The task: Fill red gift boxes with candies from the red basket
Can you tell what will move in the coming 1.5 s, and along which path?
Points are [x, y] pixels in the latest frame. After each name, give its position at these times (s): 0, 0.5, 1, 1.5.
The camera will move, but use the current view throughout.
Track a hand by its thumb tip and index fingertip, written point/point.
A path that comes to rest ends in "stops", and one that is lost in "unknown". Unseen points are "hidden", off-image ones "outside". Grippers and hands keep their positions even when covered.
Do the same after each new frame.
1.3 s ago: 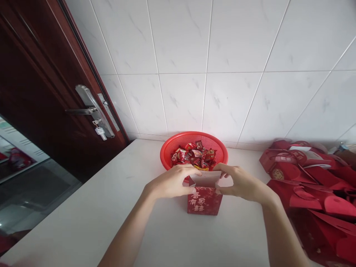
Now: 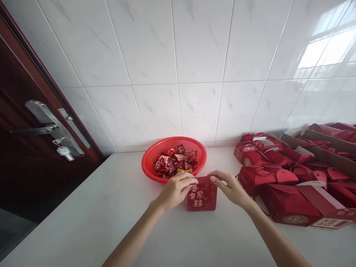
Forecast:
red gift box with gold characters: [202, 194] [201, 195] [201, 195] [210, 197]
left hand: [190, 183]/[199, 184] [192, 183]/[196, 177] [192, 182]/[197, 181] [195, 195]/[192, 173]
right hand: [210, 176]/[206, 181] [209, 183]/[206, 183] [210, 183]/[206, 179] [221, 183]/[218, 186]

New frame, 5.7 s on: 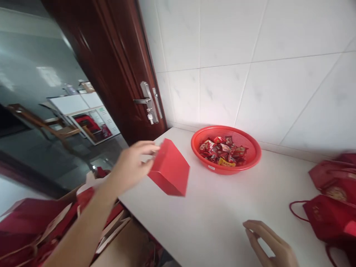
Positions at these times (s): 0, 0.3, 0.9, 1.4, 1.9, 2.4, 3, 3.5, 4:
plain red gift box with window: [170, 169] [217, 188] [221, 193] [218, 188] stops
bunch of red wrapped candies: hidden hidden hidden hidden hidden hidden [227, 147] [225, 145] [245, 147]
yellow wrapped candy: [226, 162] [226, 162] [226, 162] [226, 162] [226, 162] [226, 162] [223, 142] [227, 150] [227, 150]
left hand: [151, 159]/[160, 151] [208, 176]/[220, 162] [217, 170]/[213, 176] [213, 165]/[200, 172] [216, 157]/[219, 158] [226, 168]/[233, 157] [218, 149]/[224, 140] [223, 145]/[227, 143] [241, 151]/[247, 141]
right hand: [250, 232]/[244, 228] [246, 228]/[243, 212] [237, 208]/[231, 206] [237, 193]/[231, 193] [241, 197]/[235, 196] [242, 198]/[236, 197] [242, 197]/[236, 199] [241, 196]/[236, 199] [254, 148]/[252, 147]

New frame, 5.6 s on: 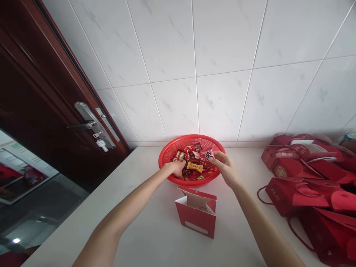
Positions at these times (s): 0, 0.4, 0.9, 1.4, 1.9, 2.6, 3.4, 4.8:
bunch of red wrapped candies: [207, 155] [207, 155] [208, 155] [208, 155] [208, 156] [210, 154] [215, 153] [214, 156]
left hand: [181, 184]/[186, 167] [187, 174]/[191, 166] [191, 164]/[197, 156] [190, 158]/[192, 157] [191, 183]/[191, 181] [195, 167]/[192, 169] [185, 163]/[190, 163] [176, 162]/[178, 162]
right hand: [208, 157]/[208, 158] [208, 157]/[207, 157] [208, 156]/[207, 157] [208, 156]/[208, 156] [208, 157]/[208, 157] [211, 155]/[210, 155] [216, 151]/[213, 150] [216, 152]/[216, 153]

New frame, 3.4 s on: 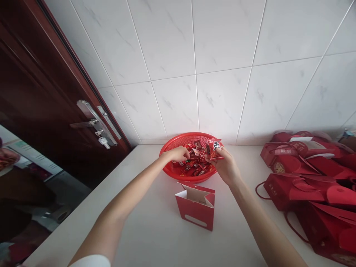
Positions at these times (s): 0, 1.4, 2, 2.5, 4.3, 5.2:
left hand: [185, 160]/[190, 160] [176, 159]/[178, 159] [182, 159]/[185, 161] [185, 158]/[192, 154] [184, 156]/[190, 147] [182, 158]/[185, 153]

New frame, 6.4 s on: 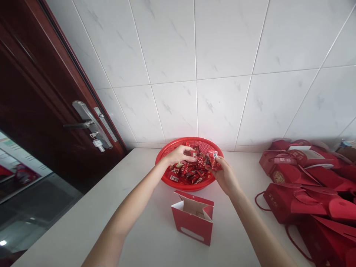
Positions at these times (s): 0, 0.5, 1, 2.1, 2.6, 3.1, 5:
left hand: [197, 161]/[197, 156] [202, 161]/[204, 153] [205, 161]/[209, 150] [182, 168]/[183, 162] [184, 166]/[181, 164] unknown

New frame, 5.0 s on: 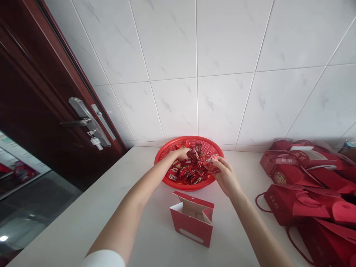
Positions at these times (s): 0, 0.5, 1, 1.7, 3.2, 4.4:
plain red gift box with window: [192, 220] [192, 220] [192, 220] [192, 220] [192, 223] [204, 204]
bunch of red wrapped candies: [210, 162] [210, 162] [211, 162] [207, 162] [204, 194] [215, 181]
small bunch of red and white wrapped candies: hidden [189, 154] [191, 150] [190, 161] [161, 190] [184, 186]
right hand: [212, 157]/[211, 160] [212, 157]/[212, 160] [212, 157]/[212, 159] [211, 160]/[210, 159] [195, 203]/[195, 192] [208, 185]/[209, 179]

